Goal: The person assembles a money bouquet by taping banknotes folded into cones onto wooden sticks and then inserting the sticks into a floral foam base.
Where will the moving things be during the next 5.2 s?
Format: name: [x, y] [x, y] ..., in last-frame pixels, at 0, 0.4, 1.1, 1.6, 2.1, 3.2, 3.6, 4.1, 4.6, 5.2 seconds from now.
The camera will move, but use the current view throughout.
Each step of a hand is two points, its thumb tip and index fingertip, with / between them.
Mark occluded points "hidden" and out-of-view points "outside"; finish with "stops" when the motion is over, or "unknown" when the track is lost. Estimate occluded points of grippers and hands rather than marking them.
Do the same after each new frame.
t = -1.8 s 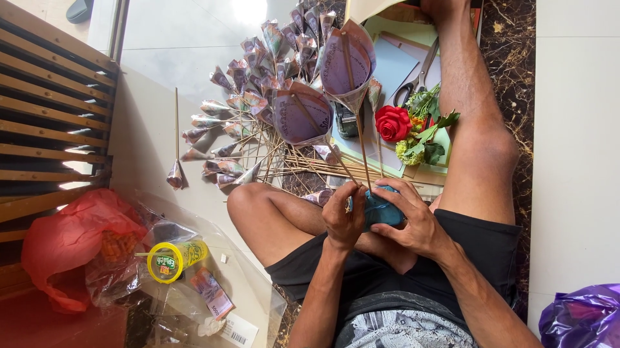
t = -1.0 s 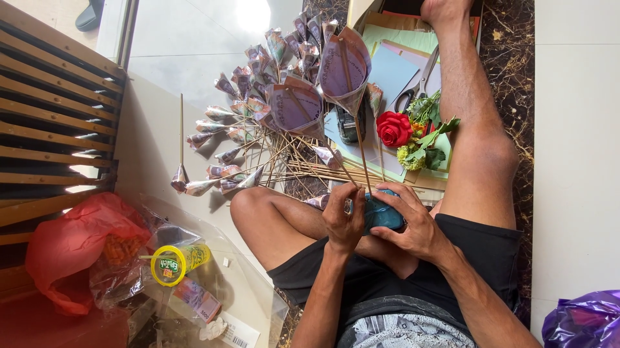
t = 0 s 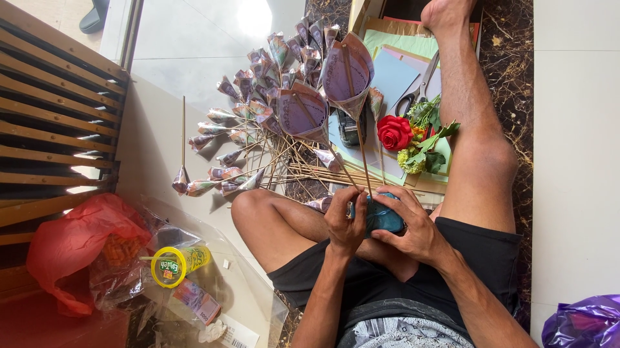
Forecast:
banknote cone on a stick: [303, 114] [273, 141] [317, 86] hidden hidden [410, 174] [584, 75] [327, 183] [266, 118] hidden
banknote cone on a stick: [348, 74] [348, 73] [359, 75] [364, 75] [361, 76] [354, 75] stops
left hand: [363, 193]/[363, 187] [356, 194]/[357, 192] [355, 202]/[361, 200] [359, 203]/[364, 201] [358, 203]/[363, 199] [368, 256]/[372, 250] [356, 210]/[359, 200] [359, 250]/[363, 225] [272, 153]/[279, 151] [300, 157]/[298, 161]
right hand: [371, 233]/[373, 197] [371, 233]/[373, 197] [368, 200]/[367, 196] [369, 197]/[373, 197] [368, 195]/[372, 197] [364, 258]/[371, 263] [404, 210]/[402, 210] [361, 255]/[364, 253] [394, 216]/[392, 212] [418, 188]/[415, 188]

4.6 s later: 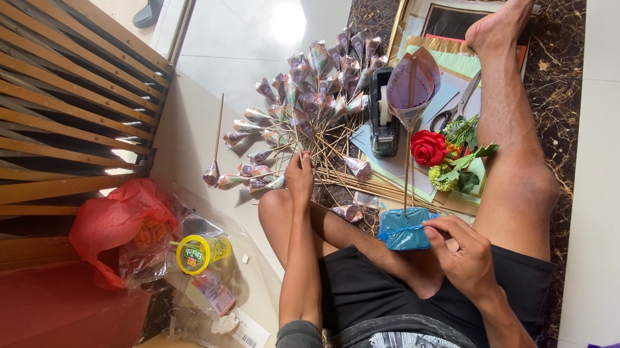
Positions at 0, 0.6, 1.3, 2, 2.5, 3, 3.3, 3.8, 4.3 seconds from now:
banknote cone on a stick: [413, 87] [413, 87] [413, 87] [413, 87] [413, 87] [408, 87] [405, 89] [412, 94] [537, 63]
left hand: [305, 155]/[311, 154] [329, 163]/[326, 166] [309, 159]/[310, 160] [350, 146]/[347, 149] [337, 156]/[338, 157] [418, 256]/[402, 201] [421, 253]/[409, 209] [419, 251]/[408, 208] [416, 252]/[400, 211]
right hand: [428, 231]/[425, 227] [451, 205]/[448, 205] [449, 207]/[445, 207] [442, 210]/[440, 210] [436, 212]/[435, 210] [406, 210]/[403, 204] [406, 206]/[405, 207] [404, 204]/[407, 211] [502, 88]/[504, 108]

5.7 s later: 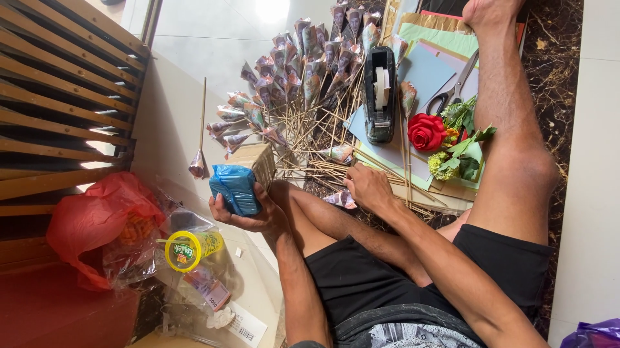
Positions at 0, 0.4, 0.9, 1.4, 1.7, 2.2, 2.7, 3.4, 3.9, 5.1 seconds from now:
floral foam base wrapped in blue plastic: [239, 184] [236, 187] [386, 196] [396, 211] [393, 209] [393, 206] [389, 210] [388, 211] [393, 207] [395, 209]
banknote cone on a stick: hidden hidden hidden hidden hidden hidden [266, 70] [229, 12] [222, 57] hidden
left hand: [255, 184]/[215, 199] [254, 185]/[212, 201] [371, 223]/[349, 162] [283, 130]/[280, 125] [283, 135]/[283, 130] [293, 126]/[287, 116] [282, 124]/[281, 123] [259, 88]/[256, 85] [318, 138]/[317, 133] [302, 119]/[302, 115]
right hand: [345, 182]/[352, 182] [337, 177]/[339, 173] [399, 228]/[401, 176] [405, 237]/[411, 187] [403, 235]/[409, 185] [403, 234]/[408, 183] [402, 235]/[405, 184] [399, 235]/[404, 186] [398, 232]/[406, 182] [399, 230]/[408, 181]

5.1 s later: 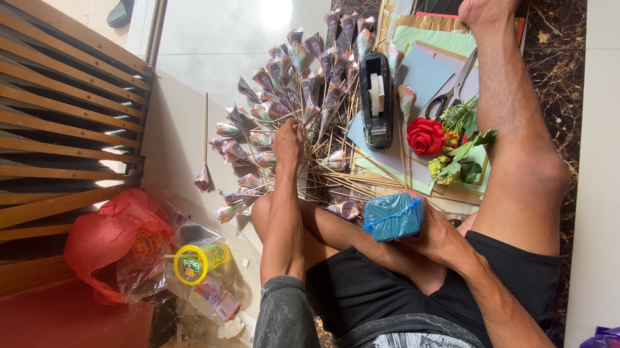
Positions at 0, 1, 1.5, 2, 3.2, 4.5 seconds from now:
floral foam base wrapped in blue plastic: [393, 217] [391, 221] [385, 226] stops
bunch of banknote cones on sticks: hidden [255, 26] [246, 41] [253, 90] [284, 37] [260, 74]
left hand: [299, 130]/[300, 125] [282, 87]/[282, 83] [284, 113]/[282, 112] [280, 122]/[272, 117] [282, 86]/[283, 72] [271, 104]/[270, 108]
right hand: [396, 239]/[403, 189] [398, 240]/[399, 188] [401, 244]/[392, 193] stops

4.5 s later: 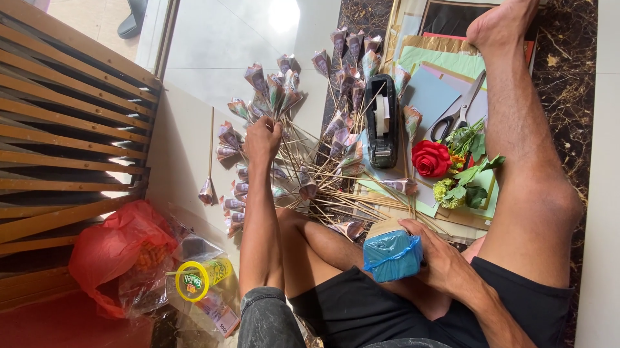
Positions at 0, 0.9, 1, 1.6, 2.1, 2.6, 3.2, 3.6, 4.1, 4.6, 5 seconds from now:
floral foam base wrapped in blue plastic: [392, 252] [392, 256] [391, 256] [391, 260] [391, 249] [388, 234] [393, 256] stops
bunch of banknote cones on sticks: [268, 94] [260, 106] [261, 106] [263, 104] hidden hidden hidden hidden hidden hidden hidden
banknote cone on a stick: [322, 64] [322, 64] [322, 64] [322, 64] [326, 66] outside [253, 55] [331, 115] [452, 90] [498, 95] [548, 98]
banknote cone on a stick: [401, 186] [401, 186] [401, 186] [401, 186] [401, 186] [401, 186] [401, 186] [401, 186] [401, 186] [402, 169] [227, 112]
left hand: [278, 124]/[277, 128] [262, 133]/[264, 136] [264, 136]/[263, 136] [313, 110]/[310, 102] [340, 69]/[336, 72] [328, 13]/[325, 22] [287, 82]/[283, 82] [364, 150]/[353, 144] [335, 166]/[338, 159] [336, 170]/[333, 169] [280, 193]/[279, 184]
right hand: [404, 266]/[398, 220] [406, 267]/[400, 222] [407, 267]/[400, 222] [409, 266]/[401, 223] [485, 4]/outside outside outside [462, 31]/outside [447, 226]/[439, 225] [467, 232]/[458, 230] [462, 242]/[459, 233]

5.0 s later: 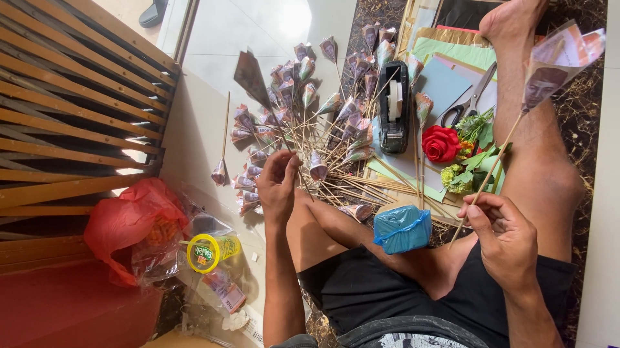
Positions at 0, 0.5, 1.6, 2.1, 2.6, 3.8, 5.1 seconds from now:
banknote cone on a stick: [557, 63] [500, 81] [485, 90] [481, 92] [417, 113] [414, 117] [408, 119]
banknote cone on a stick: [252, 77] [260, 129] hidden hidden hidden hidden hidden
banknote cone on a stick: [357, 212] [357, 212] [358, 211] [308, 160] [264, 149] [299, 110] [344, 128]
left hand: [296, 161]/[295, 153] [288, 172]/[281, 167] [345, 193]/[355, 196] [374, 243]/[387, 253] [374, 208]/[383, 203] [382, 202]/[391, 186] [390, 207]/[401, 196]
right hand: [470, 209]/[467, 202] [465, 205]/[462, 202] [465, 206]/[461, 203] [461, 207]/[459, 203] [422, 224]/[427, 209] [416, 225]/[427, 204] [417, 225]/[427, 204]

